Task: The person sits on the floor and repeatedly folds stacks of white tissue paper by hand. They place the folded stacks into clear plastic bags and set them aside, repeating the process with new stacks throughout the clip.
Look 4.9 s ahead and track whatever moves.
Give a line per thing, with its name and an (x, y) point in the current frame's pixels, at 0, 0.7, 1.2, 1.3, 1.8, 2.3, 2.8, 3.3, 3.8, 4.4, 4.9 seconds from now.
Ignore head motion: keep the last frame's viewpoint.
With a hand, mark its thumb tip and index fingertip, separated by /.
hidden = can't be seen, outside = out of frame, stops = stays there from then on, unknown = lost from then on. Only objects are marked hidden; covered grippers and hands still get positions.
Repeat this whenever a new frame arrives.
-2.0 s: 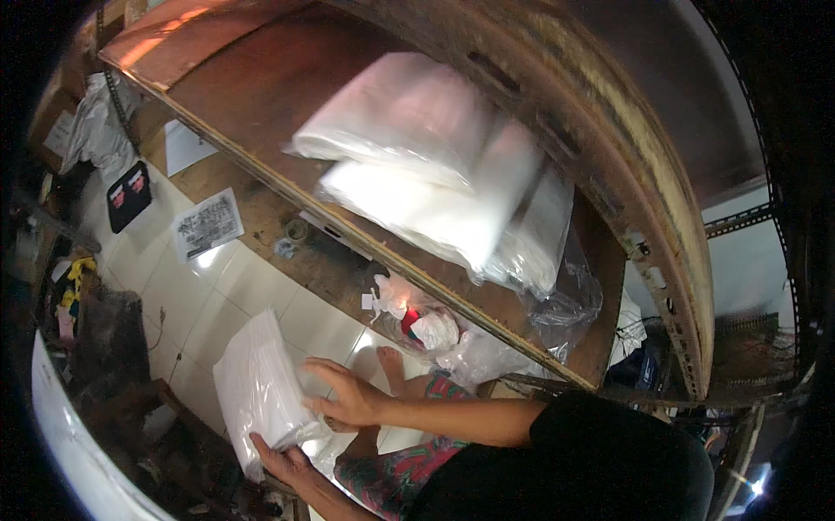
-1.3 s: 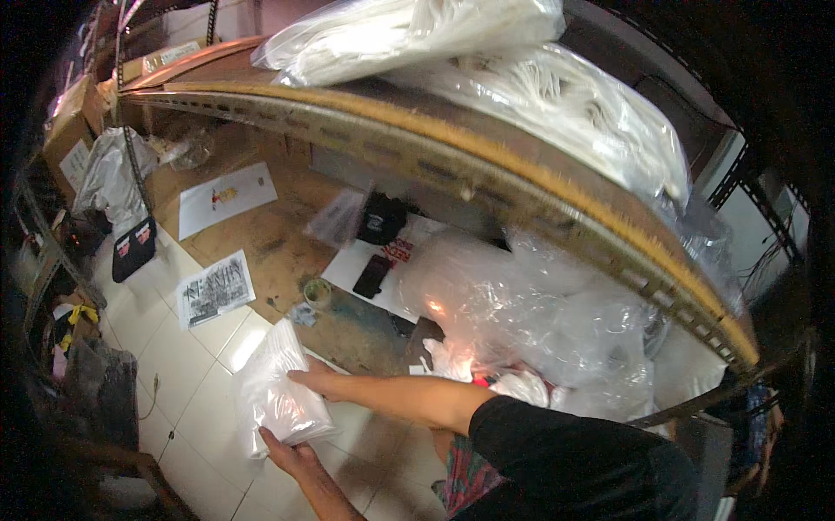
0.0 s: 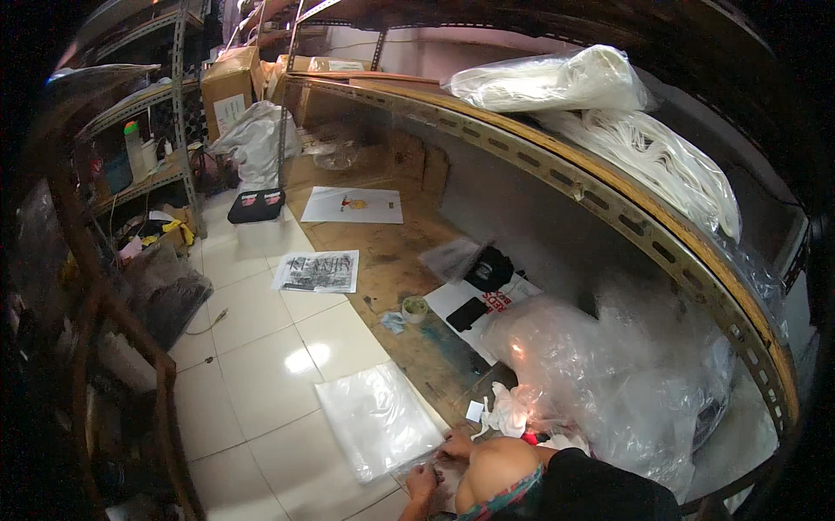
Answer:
stack of white sheets: (378, 418) (376, 411) (381, 417) (380, 417) (385, 419) (383, 421) (385, 417) (395, 416) (383, 426) (375, 446) (385, 443)
clear plastic bag: (380, 421) (376, 411) (383, 417) (381, 417) (387, 420) (386, 421) (389, 416) (401, 414) (394, 422) (375, 442) (302, 440)
left hand: (433, 465)/(430, 465) (416, 460)/(413, 456) (432, 450)/(423, 452) (431, 448)/(421, 450) (434, 452)/(429, 457) (437, 447)/(432, 451) (428, 425)/(423, 431) (464, 428)/(456, 430) (335, 411)/(324, 409) (306, 433)/(310, 439) (207, 377)/(207, 373)
right hand: (434, 448)/(440, 440) (438, 436)/(440, 434) (433, 446)/(431, 450) (430, 447)/(428, 451) (439, 451)/(434, 455) (437, 457)/(433, 457) (452, 452)/(454, 454) (441, 430)/(443, 424) (423, 440)/(436, 441) (416, 453)/(421, 448) (414, 435)/(428, 426)

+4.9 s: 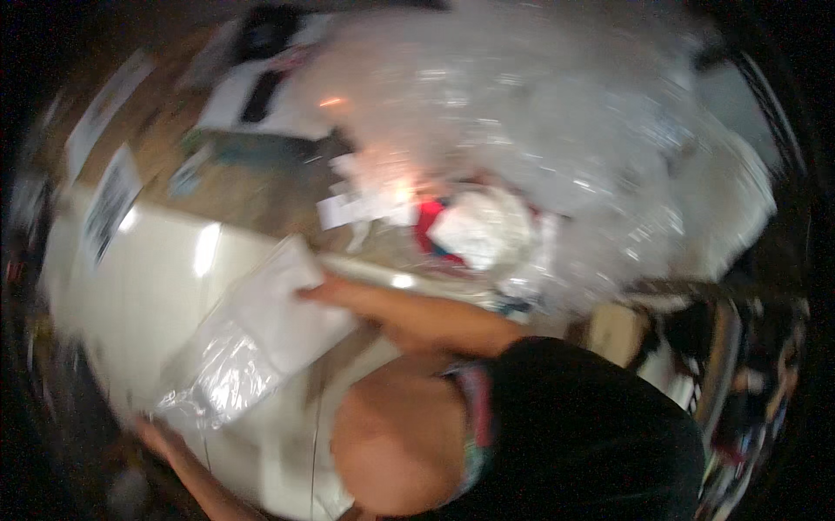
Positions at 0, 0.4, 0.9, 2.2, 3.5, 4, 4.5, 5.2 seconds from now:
stack of white sheets: (287, 313) (302, 305) (277, 322) (264, 349) (290, 309) stops
clear plastic bag: (235, 367) (148, 471) (180, 465) (218, 409) (359, 514) stops
left hand: (145, 410)/(144, 404) (120, 509)/(123, 501) (184, 478)/(193, 463) (184, 459)/(192, 449) (314, 367)/(324, 370) (308, 341)/(308, 352) stops
right hand: (296, 295)/(309, 265) (323, 285)/(325, 267) (273, 326)/(242, 267) (200, 285)/(186, 279) (270, 288)/(241, 261) (285, 297)/(257, 291) (281, 301)/(251, 287) (281, 296)/(243, 290)

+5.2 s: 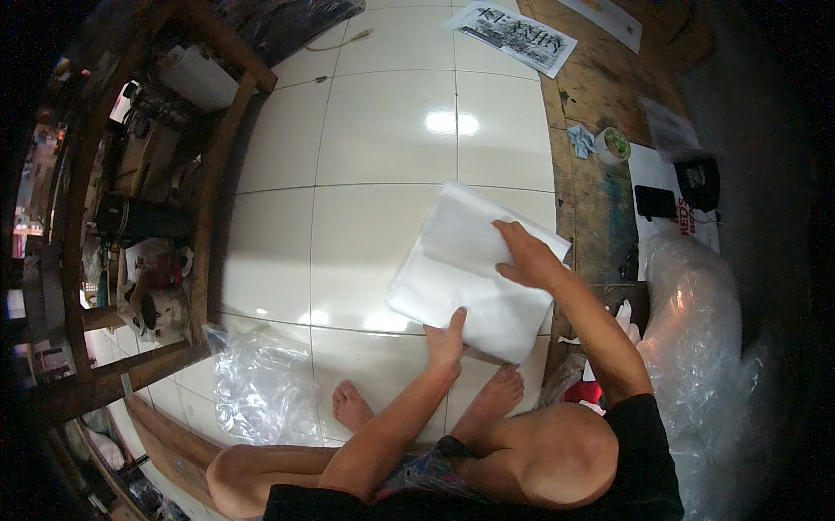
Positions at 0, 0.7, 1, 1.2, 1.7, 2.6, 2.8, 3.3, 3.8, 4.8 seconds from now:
stack of white sheets: (476, 271) (477, 272) (477, 270) (476, 270) (475, 270) (477, 270) (475, 271) (473, 276) (468, 283) (452, 283)
left hand: (463, 310)/(440, 301) (464, 310)/(441, 302) (462, 310)/(441, 301) (463, 310)/(444, 299) (464, 309)/(442, 299) (463, 310)/(445, 303) (461, 311)/(443, 301) (460, 315)/(446, 305) (450, 319)/(445, 305) (381, 343)/(400, 317)
right hand: (503, 270)/(498, 225) (498, 268)/(500, 232) (498, 274)/(493, 241) (497, 285)/(485, 263) (499, 262)/(501, 232) (497, 281)/(491, 247) (495, 284)/(489, 246) (502, 276)/(498, 242) (501, 286)/(498, 257) (481, 351)/(463, 293)

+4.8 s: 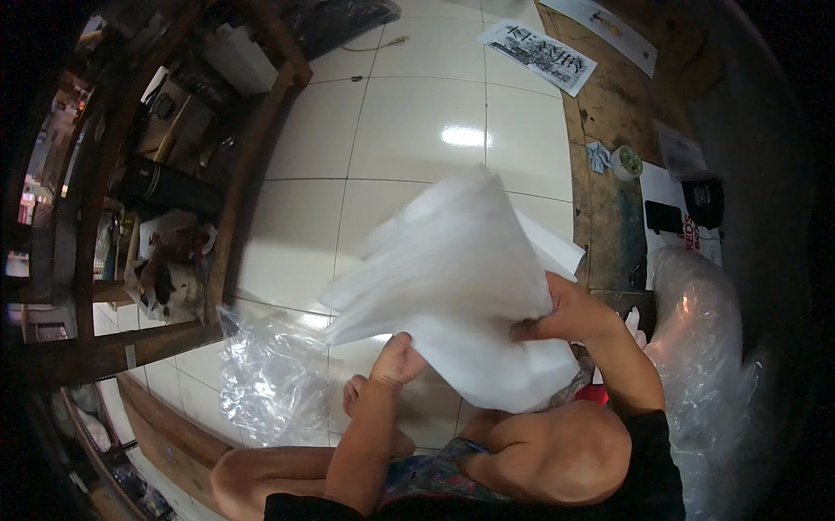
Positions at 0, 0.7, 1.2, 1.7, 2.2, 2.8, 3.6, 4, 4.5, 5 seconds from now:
thin bundle of white sheets: (454, 287) (533, 263) (542, 268) (421, 269) (375, 256) (326, 211) (378, 202) (365, 200) (384, 193) (382, 179)
left hand: (403, 333)/(421, 310) (499, 301)/(502, 284) (514, 313)/(510, 300) (378, 288)/(374, 274) (364, 285)/(348, 278) (340, 263)/(326, 257) (363, 241)/(348, 234) (338, 230)/(334, 227) (351, 222)/(349, 221) (345, 218)/(333, 214)
right hand: (511, 335)/(494, 282) (591, 267)/(585, 228) (595, 259)/(587, 223) (473, 255)/(466, 213) (403, 239)/(406, 224) (396, 224)/(397, 191) (411, 235)/(412, 205) (418, 230)/(417, 201) (423, 235)/(429, 207) (406, 229)/(425, 185)

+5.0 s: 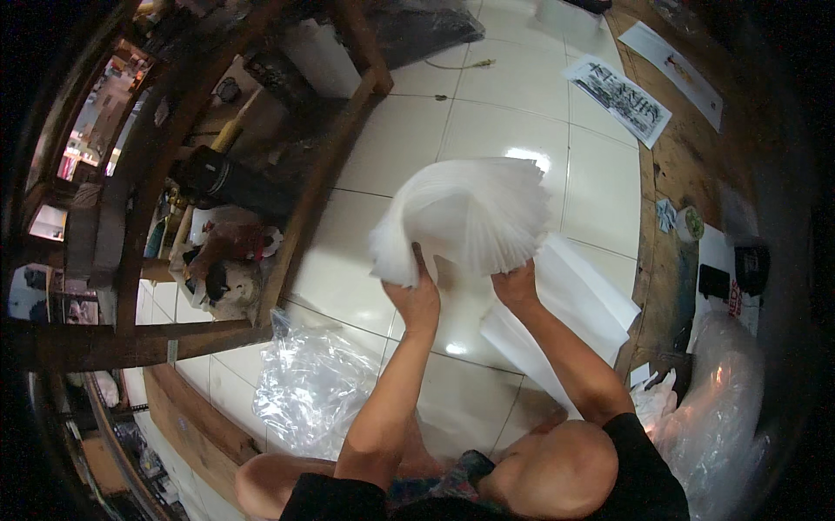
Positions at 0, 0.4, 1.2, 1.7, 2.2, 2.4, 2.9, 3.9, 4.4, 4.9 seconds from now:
thin bundle of white sheets: (463, 212) (463, 222) (448, 228) (481, 197) (413, 249) (442, 252) (632, 318) hidden hidden hidden
left hand: (423, 248)/(410, 241) (439, 252)/(425, 244) (427, 252)/(420, 244) (407, 220)/(404, 214) (440, 206)/(437, 196) (462, 193)/(463, 179) (600, 190)/(598, 181) unknown
right hand: (478, 266)/(504, 224) (475, 266)/(491, 231) (473, 273)/(488, 239) (493, 246)/(508, 215) (531, 273)/(585, 165) (520, 191)/(511, 128) (700, 229)/(682, 206) unknown

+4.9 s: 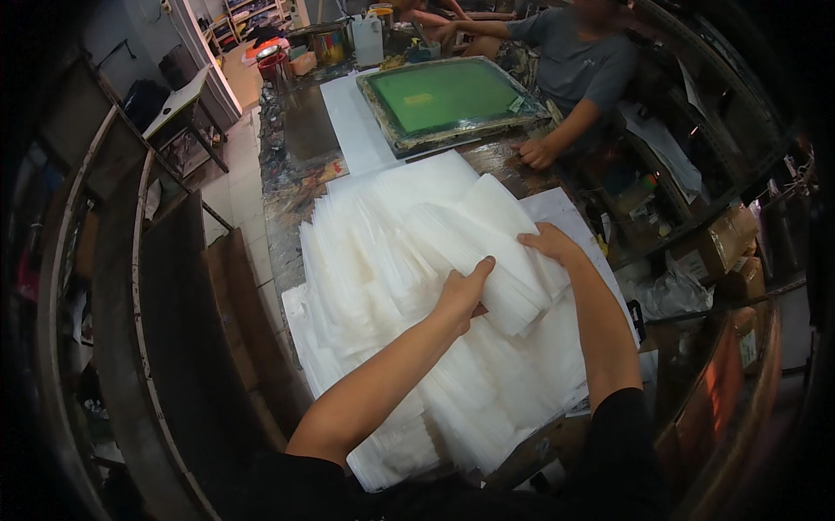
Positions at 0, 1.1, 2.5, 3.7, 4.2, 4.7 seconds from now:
thin bundle of white sheets: (496, 254) (488, 280) hidden hidden hidden hidden
left hand: (491, 258)/(479, 274) (471, 251)/(460, 228) (436, 456)/(422, 453) (456, 437)/(448, 427) stops
right hand: (517, 240)/(518, 237) (495, 280)/(502, 253) (480, 460)/(487, 459) (475, 446)/(480, 443) (486, 454)/(490, 454) (493, 456)/(496, 457)

